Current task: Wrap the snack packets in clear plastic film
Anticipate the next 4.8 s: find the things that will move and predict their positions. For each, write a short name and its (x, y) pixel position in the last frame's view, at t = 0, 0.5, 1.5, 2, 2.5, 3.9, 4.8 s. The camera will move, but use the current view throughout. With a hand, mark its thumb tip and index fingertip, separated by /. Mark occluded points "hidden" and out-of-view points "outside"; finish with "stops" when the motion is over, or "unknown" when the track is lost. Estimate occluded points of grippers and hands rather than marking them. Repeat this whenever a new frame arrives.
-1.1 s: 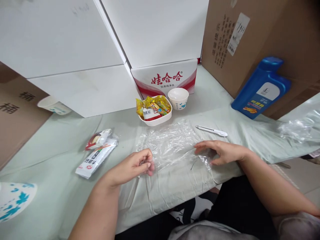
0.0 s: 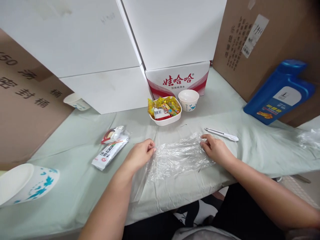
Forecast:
clear plastic film sheet: (178, 158) (185, 158) (182, 155) (184, 148) (183, 149) (184, 147) (198, 174)
left hand: (154, 149)/(154, 149) (184, 176)/(188, 155) (167, 180)/(165, 176) (166, 173)/(166, 163) (158, 159)/(158, 160) (159, 142)/(158, 142) (176, 162)/(182, 158)
right hand: (202, 142)/(200, 138) (203, 142)/(201, 136) (211, 176)/(202, 160) (213, 156)/(208, 157) (211, 147)/(208, 149) (209, 139)/(209, 136) (225, 192)/(217, 196)

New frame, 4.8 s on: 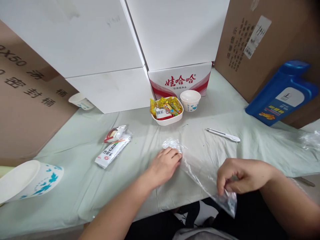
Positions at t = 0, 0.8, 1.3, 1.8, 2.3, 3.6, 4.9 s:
clear plastic film sheet: (199, 173) (190, 151) (186, 150) (186, 153) (191, 151) (188, 159) (187, 96)
left hand: (177, 162)/(183, 158) (183, 174)/(193, 167) (183, 175)/(191, 166) (180, 161)/(183, 153) (180, 166)/(188, 165) (183, 162)/(189, 155) (177, 168)/(182, 160)
right hand: (226, 192)/(218, 196) (192, 140)/(189, 132) (192, 152)/(186, 145) (187, 170)/(186, 144) (195, 166)/(195, 169) (184, 171)/(182, 144) (185, 93)/(186, 91)

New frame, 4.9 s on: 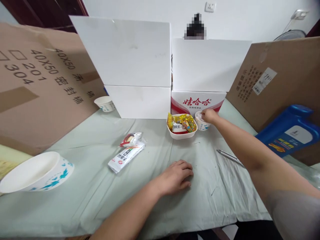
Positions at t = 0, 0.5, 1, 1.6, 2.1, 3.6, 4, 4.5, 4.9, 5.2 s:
clear plastic film sheet: hidden hidden (146, 132) (194, 166) (195, 165) (193, 179) (198, 184) (190, 173) (188, 172) (190, 174)
red and white snack packet: (131, 139) (130, 140) (145, 132) (193, 166) (198, 168) (203, 171) (203, 172) (171, 137) (178, 118) (178, 117)
white utility knife: (230, 157) (230, 157) (219, 152) (230, 159) (245, 168) stops
left hand: (189, 185)/(195, 178) (147, 139)/(140, 132) (143, 134)/(142, 133) (189, 165)/(191, 157) (189, 165)/(187, 163) (198, 202)/(189, 201) (195, 180)/(203, 169) (169, 142)/(168, 134) (178, 122)/(177, 116) (192, 147)/(190, 149)
right hand: (201, 113)/(201, 111) (207, 120)/(207, 120) (222, 154)/(219, 152) (205, 174)/(195, 168) (208, 166)/(204, 156) (211, 188)/(209, 189) (203, 189)/(198, 156) (202, 191)/(198, 155) (202, 190)/(198, 159) (201, 192)/(197, 161)

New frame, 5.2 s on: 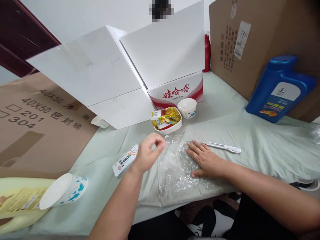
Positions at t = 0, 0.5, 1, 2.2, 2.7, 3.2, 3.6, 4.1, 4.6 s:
clear plastic film sheet: (179, 164) (183, 168) (184, 167) (178, 157) (185, 154) (181, 155) (179, 153) stops
left hand: (164, 142)/(165, 144) (163, 189)/(167, 191) (165, 166)/(164, 164) (157, 153)/(158, 149) (181, 175)/(188, 170) (174, 174)/(174, 157) (162, 172)/(164, 169) (150, 169)/(153, 169) (153, 157)/(153, 155)
right hand: (191, 177)/(186, 151) (220, 199)/(195, 169) (201, 162)/(197, 158) (197, 150)/(194, 144) (206, 138)/(201, 136) (195, 169)/(190, 150) (203, 167)/(200, 162) (208, 158)/(203, 161) (201, 145)/(202, 145)

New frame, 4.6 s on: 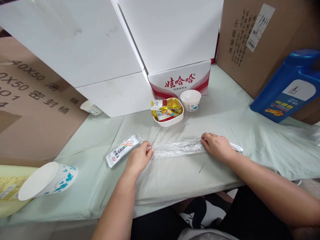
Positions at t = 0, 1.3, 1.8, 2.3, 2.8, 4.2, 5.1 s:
clear plastic film sheet: (178, 148) (196, 154) (198, 153) (194, 153) (195, 158) (192, 155) (190, 96)
left hand: (151, 150)/(151, 147) (194, 190)/(196, 158) (196, 194)/(201, 171) (196, 195)/(203, 172) (189, 173)/(193, 170) (186, 170)/(194, 167) (183, 166)/(187, 167)
right hand: (203, 140)/(203, 140) (202, 134)/(195, 142) (201, 137)/(198, 136) (194, 152)/(189, 151) (194, 153)/(187, 150) (195, 149)/(194, 147) (193, 101)/(188, 100)

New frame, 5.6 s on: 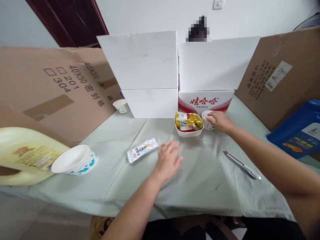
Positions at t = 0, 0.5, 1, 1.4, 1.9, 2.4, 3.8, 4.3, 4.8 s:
long white snack packet: (142, 151) (165, 146) (195, 169) (195, 168) (202, 167) (205, 161) (203, 159) (203, 153) (194, 110)
clear plastic film sheet: hidden (168, 145) (205, 168) (198, 167) (203, 167) (204, 167) (208, 177) (210, 177) (211, 171)
white utility knife: (242, 165) (226, 153) (224, 151) (234, 155) (251, 161) stops
left hand: (179, 156)/(182, 149) (166, 149)/(165, 143) (195, 149)/(197, 147) (190, 174)/(190, 163) (191, 162)/(195, 161) (171, 149)/(177, 149) (193, 184)/(195, 151) (193, 184)/(193, 151) (192, 187)/(194, 155)
right hand: (207, 119)/(208, 116) (232, 156)/(226, 153) (225, 155)/(219, 150) (210, 171)/(203, 169) (212, 163)/(208, 153) (228, 190)/(225, 195) (207, 167)/(205, 158) (215, 159)/(210, 154) (198, 115)/(196, 110)

